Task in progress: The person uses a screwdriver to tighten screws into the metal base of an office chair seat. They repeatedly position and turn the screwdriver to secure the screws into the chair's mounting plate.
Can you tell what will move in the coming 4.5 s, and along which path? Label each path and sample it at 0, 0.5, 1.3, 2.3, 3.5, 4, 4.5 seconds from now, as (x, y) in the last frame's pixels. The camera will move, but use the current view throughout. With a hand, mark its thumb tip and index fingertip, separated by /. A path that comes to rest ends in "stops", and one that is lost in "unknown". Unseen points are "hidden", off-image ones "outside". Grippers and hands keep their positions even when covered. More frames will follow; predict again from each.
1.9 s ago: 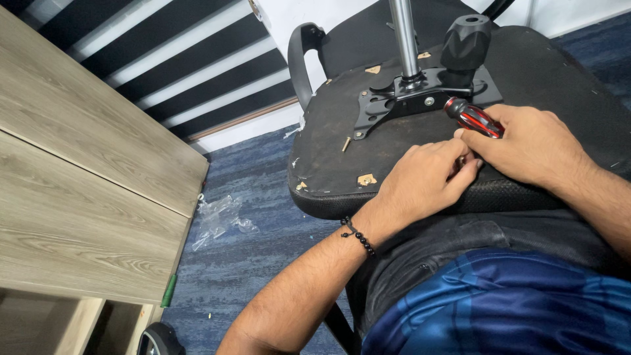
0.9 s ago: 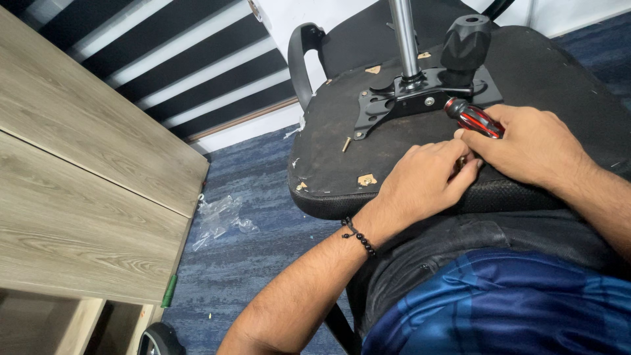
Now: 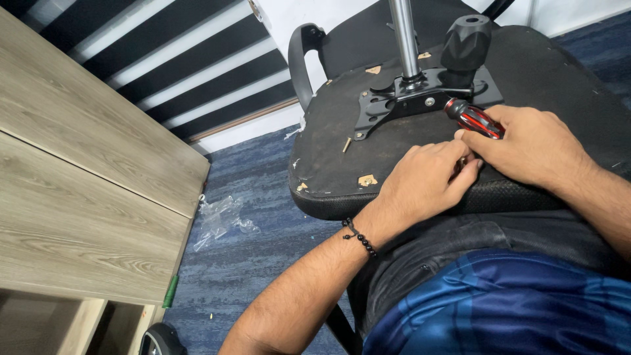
red and black screwdriver: (480, 122) (480, 122) (480, 122) (532, 64) (557, 57) (541, 72) (554, 64)
left hand: (478, 165)/(465, 166) (478, 165)/(464, 164) (478, 166)/(464, 165) (485, 162)/(492, 142) (485, 150)/(466, 149) (489, 139)/(448, 155) (483, 151)/(469, 151)
right hand: (464, 138)/(479, 127) (464, 139)/(478, 127) (464, 139)/(480, 127) (498, 65)/(517, 42) (539, 48)/(535, 61) (517, 64)/(519, 75) (531, 57)/(533, 72)

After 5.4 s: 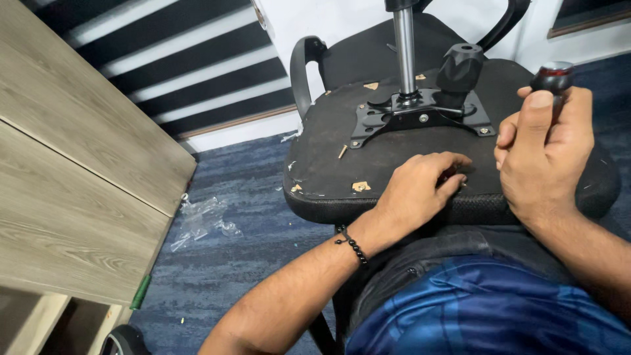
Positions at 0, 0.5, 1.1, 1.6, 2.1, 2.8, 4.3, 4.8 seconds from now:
red and black screwdriver: (547, 101) (536, 81) (529, 89) (525, 96) (521, 99) (517, 99) (479, 83) (489, 82)
left hand: (463, 178)/(467, 162) (467, 190)/(467, 176) (478, 190)/(470, 176) (460, 191)/(453, 174) (463, 195)/(453, 187) (464, 190)/(459, 181) (468, 196)/(463, 187) (468, 195)/(464, 188)
right hand: (534, 94)/(526, 105) (524, 83)/(515, 85) (518, 92)/(508, 93) (513, 96)/(506, 99) (511, 96)/(501, 100) (507, 98)/(497, 102) (474, 82)/(460, 86) (482, 86)/(468, 89)

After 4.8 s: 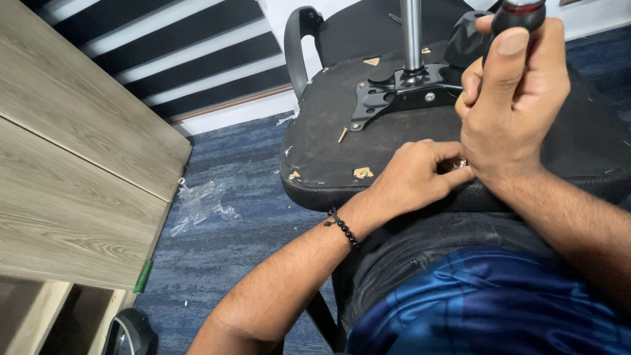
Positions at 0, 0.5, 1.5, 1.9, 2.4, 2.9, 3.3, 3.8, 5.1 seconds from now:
red and black screwdriver: (511, 39) (514, 38) (449, 96) (457, 96) (459, 99) (459, 100) (462, 101) stops
right hand: (505, 43)/(484, 50) (504, 39)/(485, 46) (424, 99)/(450, 110) (431, 99)/(456, 114) (434, 99)/(453, 107) (434, 103)/(453, 109) (437, 104)/(457, 111) (438, 106)/(458, 113) (440, 108)/(461, 120)

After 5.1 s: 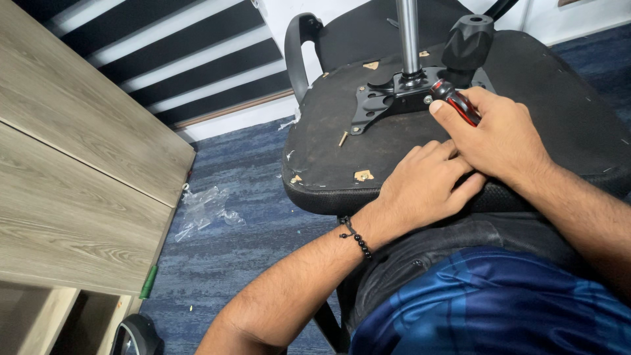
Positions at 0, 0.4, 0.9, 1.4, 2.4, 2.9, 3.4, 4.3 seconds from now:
red and black screwdriver: (461, 106) (462, 105) (464, 106) (466, 106) (468, 106) (469, 106) (470, 106) (490, 73)
right hand: (438, 110)/(460, 122) (438, 110)/(457, 118) (442, 110)/(462, 128) (444, 110)/(461, 129) (447, 109)/(460, 130) (449, 109)/(460, 132) (450, 108)/(458, 133) (488, 73)/(493, 62)

